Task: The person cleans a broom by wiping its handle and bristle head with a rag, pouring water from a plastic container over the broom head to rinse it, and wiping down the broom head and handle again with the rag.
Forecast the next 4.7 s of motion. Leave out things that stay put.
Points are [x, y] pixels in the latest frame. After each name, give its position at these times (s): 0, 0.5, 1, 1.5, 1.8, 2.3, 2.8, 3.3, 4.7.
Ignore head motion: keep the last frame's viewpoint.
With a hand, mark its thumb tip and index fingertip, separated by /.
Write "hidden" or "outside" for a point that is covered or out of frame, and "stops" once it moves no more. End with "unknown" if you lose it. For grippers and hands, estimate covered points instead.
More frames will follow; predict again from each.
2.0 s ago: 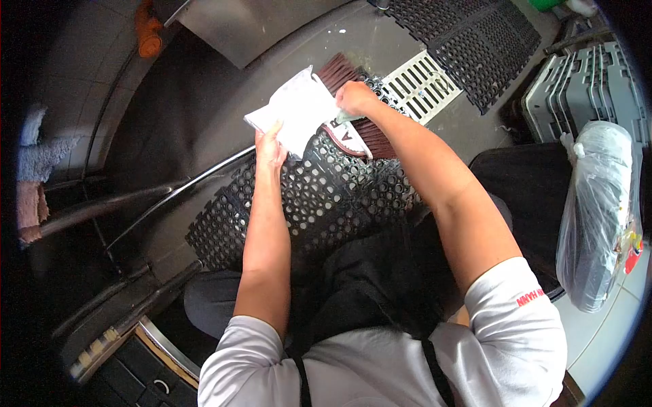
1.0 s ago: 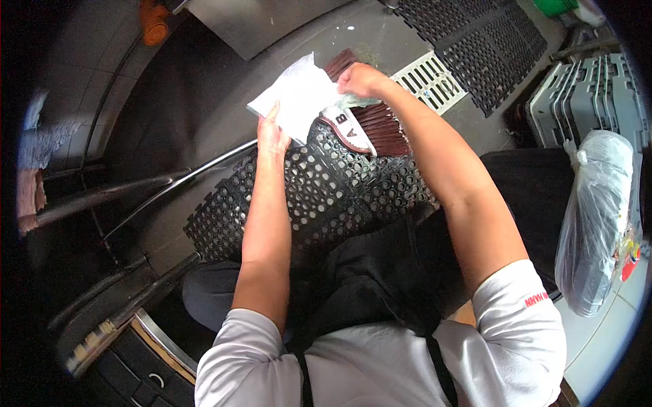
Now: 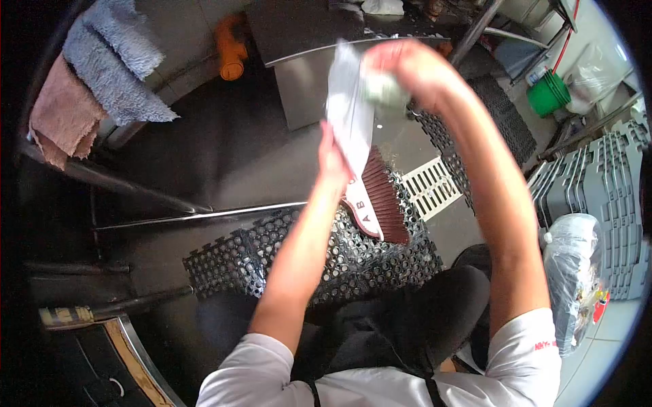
maroon and white broom with metal handle: [359, 200] [359, 200] [359, 200] [400, 173] [470, 158] [616, 148] hidden hidden hidden
pale green rag: [383, 89] [412, 48] [416, 191] [454, 226] [525, 228] hidden hidden hidden hidden
white plastic bag: [349, 107] [350, 70] [351, 36] [351, 8] hidden hidden hidden hidden hidden
left hand: [319, 122]/[350, 115] [316, 115]/[323, 135] [317, 193]/[325, 194] [346, 162]/[372, 167] [412, 143]/[436, 149] [614, 112]/[614, 140] unknown
right hand: [365, 62]/[360, 70] [404, 15]/[406, 27] [411, 174]/[417, 178] [452, 204]/[474, 199] [536, 196]/[549, 202] unknown

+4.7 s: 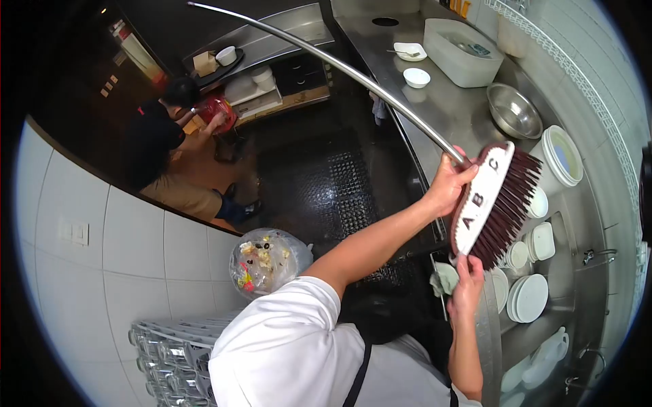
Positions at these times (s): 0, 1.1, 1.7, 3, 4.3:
maroon and white broom with metal handle: [482, 188] [353, 207] [350, 234] [376, 273] [376, 284]
pale green rag: [444, 279] [529, 327] [557, 391] [537, 396] [413, 327]
translucent cut plastic jug: [547, 358] [547, 358] [547, 358] [551, 364] [407, 302]
left hand: [475, 165]/[463, 152] [359, 193]/[351, 178] [362, 224]/[360, 199] [386, 259]/[379, 241] [379, 280]/[377, 269]
right hand: [461, 257]/[462, 256] [549, 324]/[542, 319] [552, 375]/[567, 358] [550, 388]/[548, 384] [423, 318]/[421, 319]

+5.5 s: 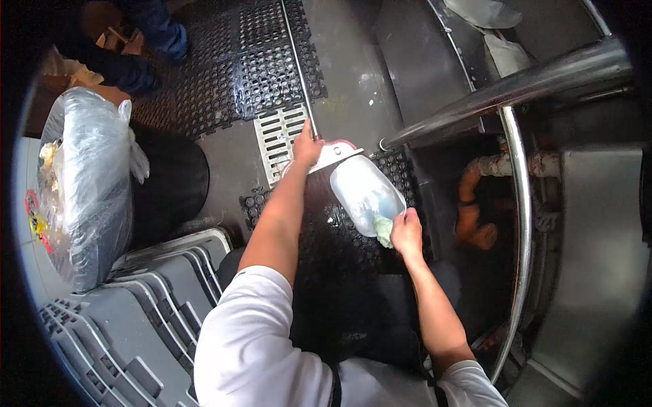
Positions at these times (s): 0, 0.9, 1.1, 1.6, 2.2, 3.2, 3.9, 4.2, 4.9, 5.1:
maroon and white broom with metal handle: [326, 153] [307, 156] [306, 152] [302, 152] stops
pale green rag: [384, 231] [372, 234] [377, 234] [363, 168] [328, 139] [315, 135] [313, 148] [319, 146] [311, 150] [315, 145]
translucent cut plastic jug: [367, 193] [353, 204] [357, 198] [363, 111] [307, 96] [217, 76] [205, 78] [198, 86] [224, 111] [242, 93]
left hand: [320, 144]/[305, 124] [310, 170]/[298, 153] [319, 167]/[316, 156] [291, 129]/[285, 126] [313, 128]/[326, 131] [220, 117]/[210, 105] [216, 115]/[214, 105] [213, 120]/[214, 112] [220, 140]/[220, 133] [234, 125]/[236, 117]
right hand: [400, 215]/[402, 215] [387, 219]/[393, 215] [392, 219]/[392, 217] [380, 148]/[379, 149] [340, 115]/[337, 121] [294, 134]/[298, 137] [306, 168]/[307, 162] [335, 139]/[337, 139] [325, 168]/[321, 158] [329, 149]/[329, 145]

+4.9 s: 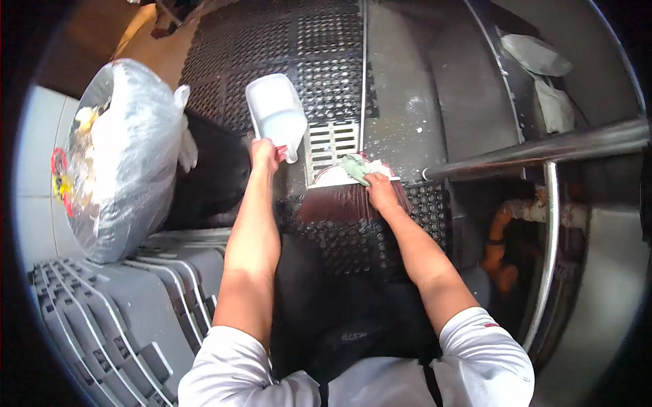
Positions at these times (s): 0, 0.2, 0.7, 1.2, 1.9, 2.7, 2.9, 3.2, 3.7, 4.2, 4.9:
maroon and white broom with metal handle: [351, 173] [351, 173] [351, 173] [360, 169] [271, 48] hidden hidden hidden hidden hidden hidden
pale green rag: [357, 168] [362, 164] [409, 179] [441, 201] [534, 57] hidden hidden hidden hidden hidden hidden
translucent cut plastic jug: [277, 114] [299, 101] [394, 151] [419, 182] [482, 163] hidden hidden hidden hidden hidden hidden
left hand: [269, 143]/[270, 135] [287, 131]/[290, 123] [373, 168]/[372, 176] [362, 149]/[353, 155] [329, 58]/[311, 78] unknown
right hand: [368, 188]/[366, 178] [375, 171]/[376, 167] [405, 172]/[419, 163] [441, 204]/[451, 195] [533, 225]/[546, 196] unknown

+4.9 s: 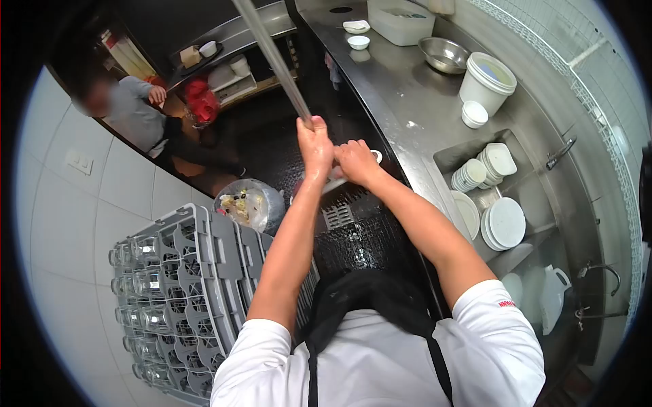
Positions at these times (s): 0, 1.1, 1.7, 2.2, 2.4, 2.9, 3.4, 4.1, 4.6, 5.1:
maroon and white broom with metal handle: [334, 173] [356, 178] [327, 162] [336, 159] [338, 163] [337, 157] [324, 144] [316, 117] [327, 102] [315, 94]
pale green rag: hidden hidden hidden [340, 165] [339, 162] [336, 157] [333, 152] [337, 118] [336, 114] [338, 83]
left hand: [316, 114]/[317, 123] [361, 154]/[365, 157] [347, 149]/[347, 146] [350, 156]/[349, 154] [353, 160]/[354, 158] [352, 150]/[353, 148] [343, 134]/[342, 136] [323, 106]/[323, 112] [314, 88]/[316, 96] [320, 89]/[314, 85]
right hand: [338, 174]/[338, 159] [363, 182]/[363, 167] [344, 166]/[343, 162] [341, 173]/[341, 170] [342, 172]/[344, 170] [342, 166]/[343, 164] [334, 158]/[334, 156] [336, 121]/[338, 121] [326, 122]/[328, 120] [326, 83]/[330, 85]

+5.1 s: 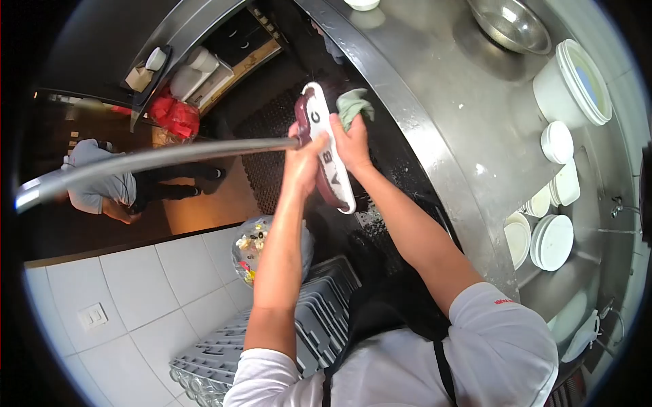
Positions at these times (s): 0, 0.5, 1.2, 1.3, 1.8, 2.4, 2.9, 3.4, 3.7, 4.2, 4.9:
maroon and white broom with metal handle: [318, 144] [307, 151] [295, 150] [295, 152] [301, 148] [292, 141] [289, 158] [287, 178] [290, 177] [289, 155] [283, 147]
pale green rag: [354, 106] [334, 103] [307, 136] [301, 116] [303, 98] [316, 157] [320, 177] [301, 146] [304, 146] [314, 159] [316, 167]
left hand: [325, 136]/[310, 121] [313, 154]/[295, 128] [308, 155]/[292, 124] [305, 151]/[292, 126] [291, 129]/[299, 119] [286, 129]/[286, 119] [283, 147]/[289, 141] [292, 170]/[274, 150] [299, 167]/[275, 150] [292, 143]/[277, 131] [286, 136]/[274, 122]
right hand: [333, 115]/[339, 111] [332, 96]/[329, 96] [310, 152]/[309, 131] [303, 129]/[306, 111] [302, 110]/[312, 96] [316, 162]/[320, 146] [322, 183]/[322, 168] [300, 125]/[304, 131] [315, 137]/[307, 142] [319, 174]/[309, 158] [326, 167]/[305, 150]

